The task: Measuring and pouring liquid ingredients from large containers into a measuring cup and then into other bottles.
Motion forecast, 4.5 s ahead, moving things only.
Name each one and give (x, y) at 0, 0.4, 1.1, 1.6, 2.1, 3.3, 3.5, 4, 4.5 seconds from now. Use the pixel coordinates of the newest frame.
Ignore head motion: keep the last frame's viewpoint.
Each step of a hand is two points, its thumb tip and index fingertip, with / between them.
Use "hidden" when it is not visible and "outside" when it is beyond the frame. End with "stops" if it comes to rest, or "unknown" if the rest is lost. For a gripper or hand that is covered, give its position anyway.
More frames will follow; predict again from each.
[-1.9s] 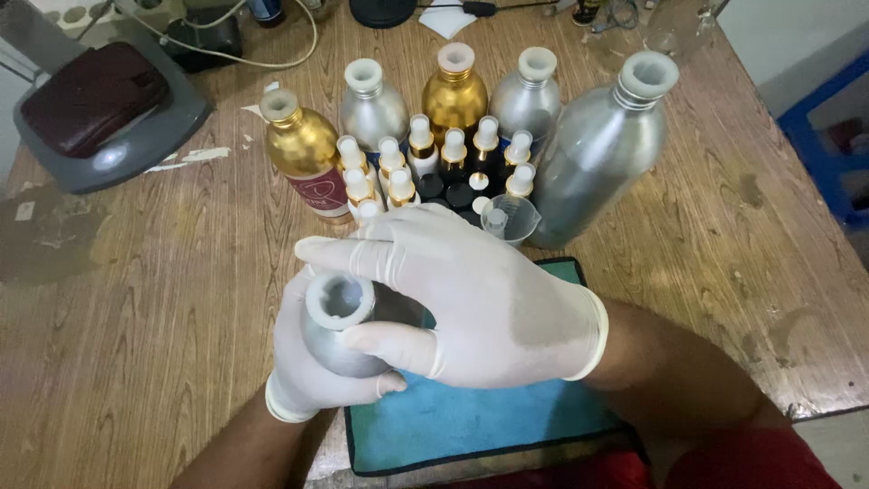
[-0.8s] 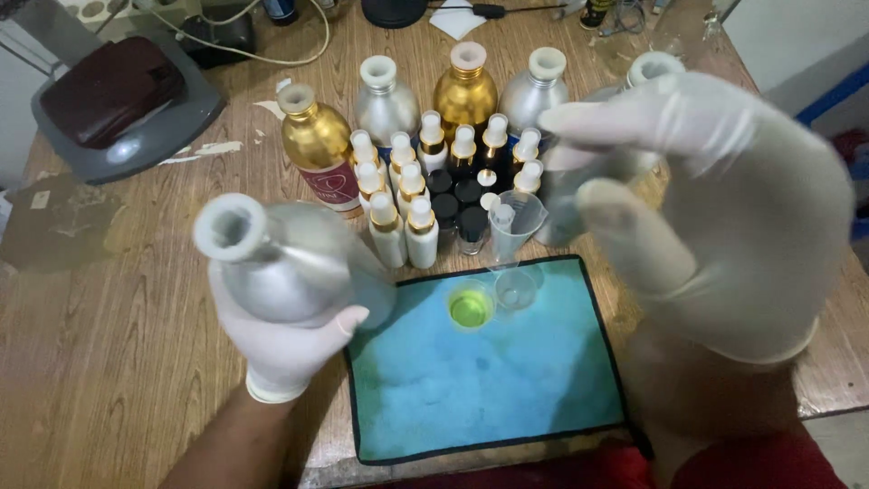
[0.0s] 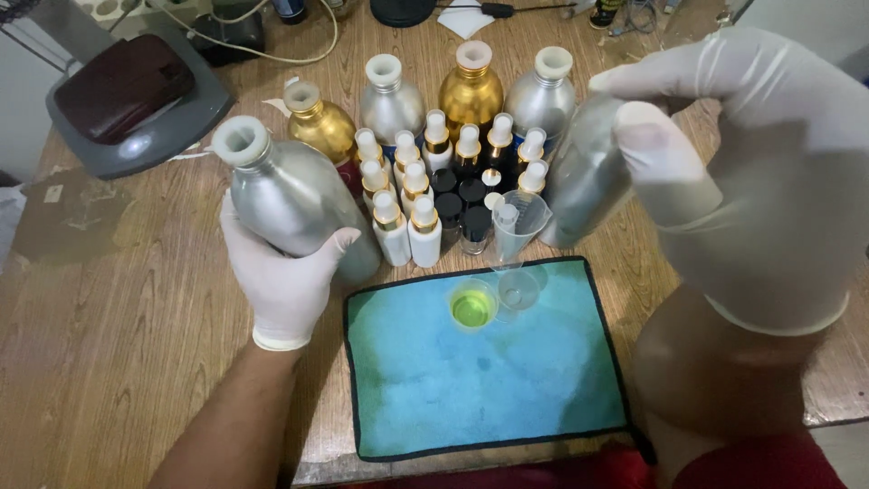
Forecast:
large silver aluminium bottle: (299, 204) (304, 200) (316, 202) stops
large silver aluminium bottle: (587, 166) (587, 166) (624, 151) (696, 174) (723, 301) (728, 265) (725, 278) (733, 279) (745, 268)
white plastic bottle stopper: (672, 69) (672, 69) (674, 72) (783, 90) (757, 261) (823, 220) (799, 225) (812, 227) (859, 228)
left hand: (357, 234)/(258, 179) (370, 247)/(235, 171) (452, 368)/(458, 324) (498, 316)/(516, 246) (690, 278)/(800, 224) (736, 285)/(780, 180) (715, 246)/(765, 202) (714, 249)/(782, 191) (740, 266)/(835, 175)
right hand: (628, 112)/(628, 78) (781, 132)/(804, 71) (580, 191)/(668, 98) (641, 218)/(732, 111) (682, 268)/(663, 238) (629, 324)/(645, 205) (627, 323)/(645, 207) (639, 330)/(651, 204) (625, 330)/(660, 204)

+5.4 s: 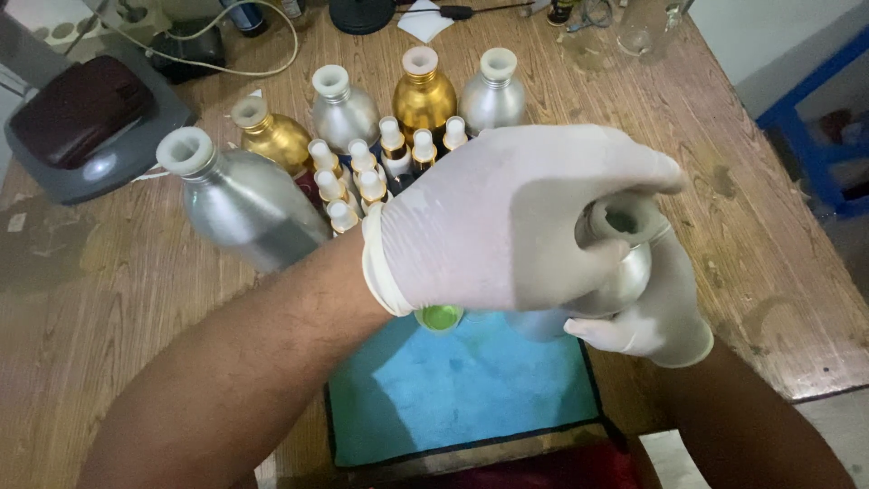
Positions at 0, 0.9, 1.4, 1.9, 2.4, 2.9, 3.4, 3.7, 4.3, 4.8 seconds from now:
large silver aluminium bottle: (611, 281) (576, 268) (574, 272) (584, 277) (553, 288) stops
white plastic bottle stopper: (627, 217) (423, 313) (405, 307) stops
left hand: (623, 257)/(678, 173) (407, 332)/(436, 286) (397, 328)/(408, 299) (401, 333)/(400, 289) (397, 325)/(397, 289) stops
right hand: (579, 324)/(597, 195) (566, 335)/(599, 193) (555, 337)/(600, 199) (580, 336)/(572, 210) (551, 344)/(528, 233) stops

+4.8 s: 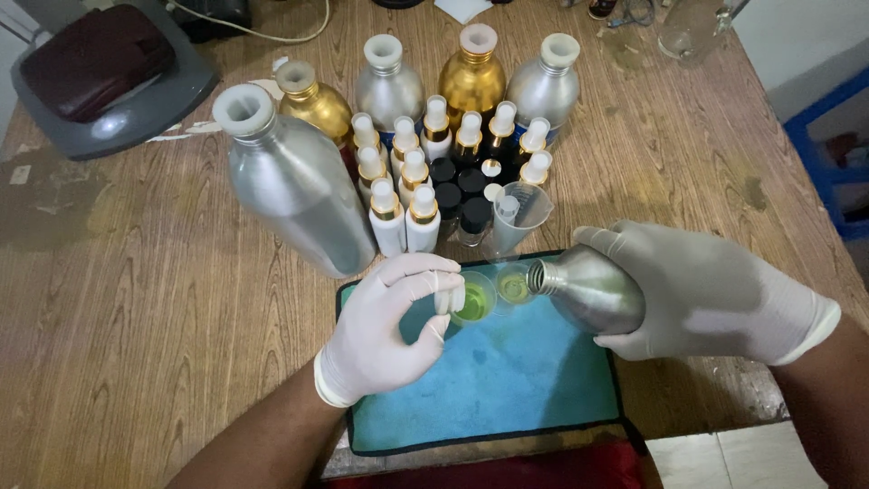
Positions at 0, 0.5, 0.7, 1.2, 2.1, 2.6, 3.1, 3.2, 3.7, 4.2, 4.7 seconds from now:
large silver aluminium bottle: (595, 289) (596, 290) (603, 288) (647, 271) (741, 293) (725, 302) (707, 293) (717, 292) (711, 281) stops
white plastic bottle stopper: (449, 296) (451, 296) (445, 290) hidden hidden hidden (733, 222) (768, 224) (739, 235) (760, 229) (771, 225)
left hand: (440, 320)/(452, 281) (441, 319)/(451, 280) (434, 314)/(446, 276) (540, 271)/(595, 220) (778, 276)/(809, 239) (790, 258)/(812, 180) (766, 254)/(777, 166) (785, 281)/(815, 185) (731, 294)/(841, 220) (752, 289)/(828, 188) (737, 271)/(820, 219)
right hand: (597, 345)/(580, 236) (597, 347)/(579, 236) (599, 344)/(578, 230) (632, 339)/(653, 197) (658, 338)/(658, 197) (642, 335)/(640, 231) (633, 330)/(645, 217) (633, 331)/(658, 203) (643, 329)/(641, 196) (634, 328)/(655, 193) (641, 328)/(655, 195)

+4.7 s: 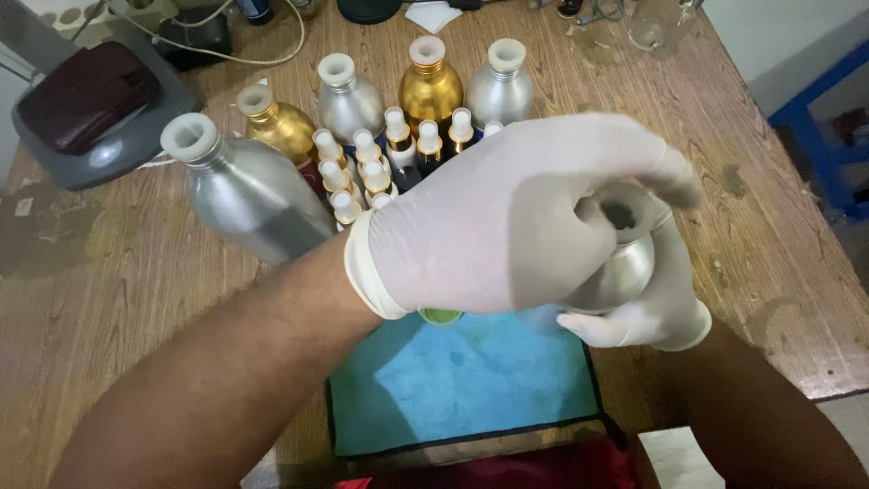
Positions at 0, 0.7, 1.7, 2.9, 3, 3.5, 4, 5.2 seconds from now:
large silver aluminium bottle: (614, 272) (599, 287) (591, 318) (590, 275) (585, 275) (600, 180) (556, 136) (536, 140)
white plastic bottle stopper: (621, 213) (605, 216) (629, 255) (617, 223) (621, 215) (677, 81) (607, 33) (580, 51)
left hand: (598, 258)/(659, 205) (626, 226)/(612, 186) (665, 286)/(668, 177) (611, 306)/(622, 163) (574, 336)/(598, 195) (425, 331)/(423, 303) (415, 324)/(410, 295) (422, 357)/(410, 289)
right hand: (573, 319)/(580, 190) (567, 323)/(567, 209) (562, 331)/(566, 242) (564, 327)/(572, 206) (565, 325)/(560, 217) (593, 207)/(638, 106) (539, 157)/(600, 67) (592, 240)/(592, 199)

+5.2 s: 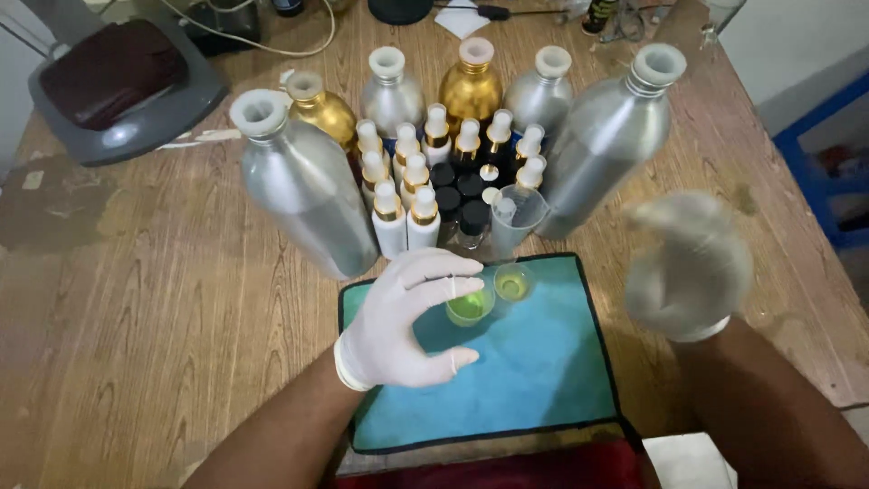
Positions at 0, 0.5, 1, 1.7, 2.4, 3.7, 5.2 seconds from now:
left hand: (472, 353)/(473, 284) (469, 348)/(476, 281) (479, 357)/(492, 268) (476, 336)/(484, 265) stops
right hand: (646, 251)/(655, 210) (539, 324)/(545, 276) (518, 322)/(509, 274) (513, 311)/(509, 287) (512, 314)/(500, 283) (519, 311)/(494, 274) (514, 317)/(523, 290)

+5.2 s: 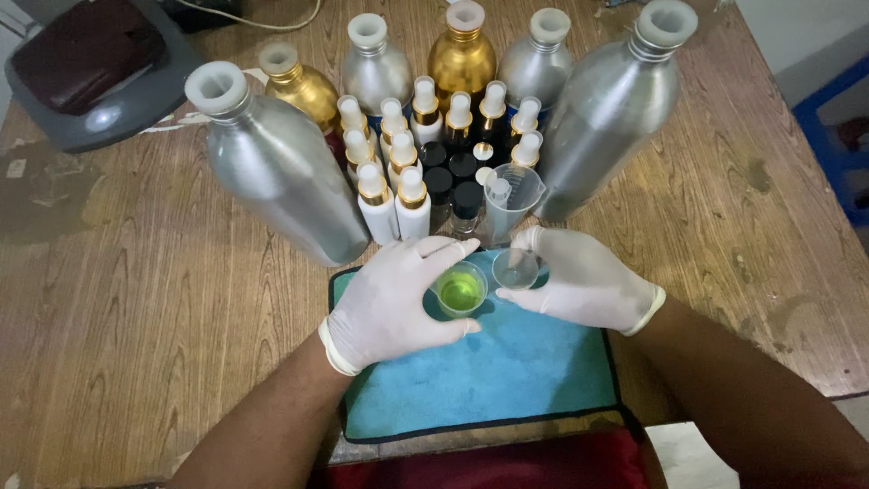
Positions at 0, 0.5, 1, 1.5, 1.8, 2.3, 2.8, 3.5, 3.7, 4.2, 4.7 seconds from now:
large silver aluminium bottle: (282, 171) (282, 171) (282, 171) (281, 174) (282, 172) (284, 226) (372, 258) (381, 254) (384, 253) stops
left hand: (473, 332)/(474, 242) (472, 325)/(468, 251) (274, 235)/(150, 149) (338, 194)/(190, 135) (336, 192)/(216, 136) (358, 274)/(214, 177) (411, 314)/(340, 202) (357, 272)/(338, 141) (362, 303)/(402, 159) (342, 243)/(381, 162) (350, 241)/(378, 160)
right hand: (505, 296)/(514, 268) (535, 317)/(556, 258) (578, 337)/(610, 265) (539, 245)/(541, 156) (542, 239)/(544, 148) (513, 251)/(512, 142) (390, 316)/(374, 159) (389, 304)/(373, 185) (401, 307)/(389, 194) (391, 318)/(393, 215) (394, 315)/(391, 210)

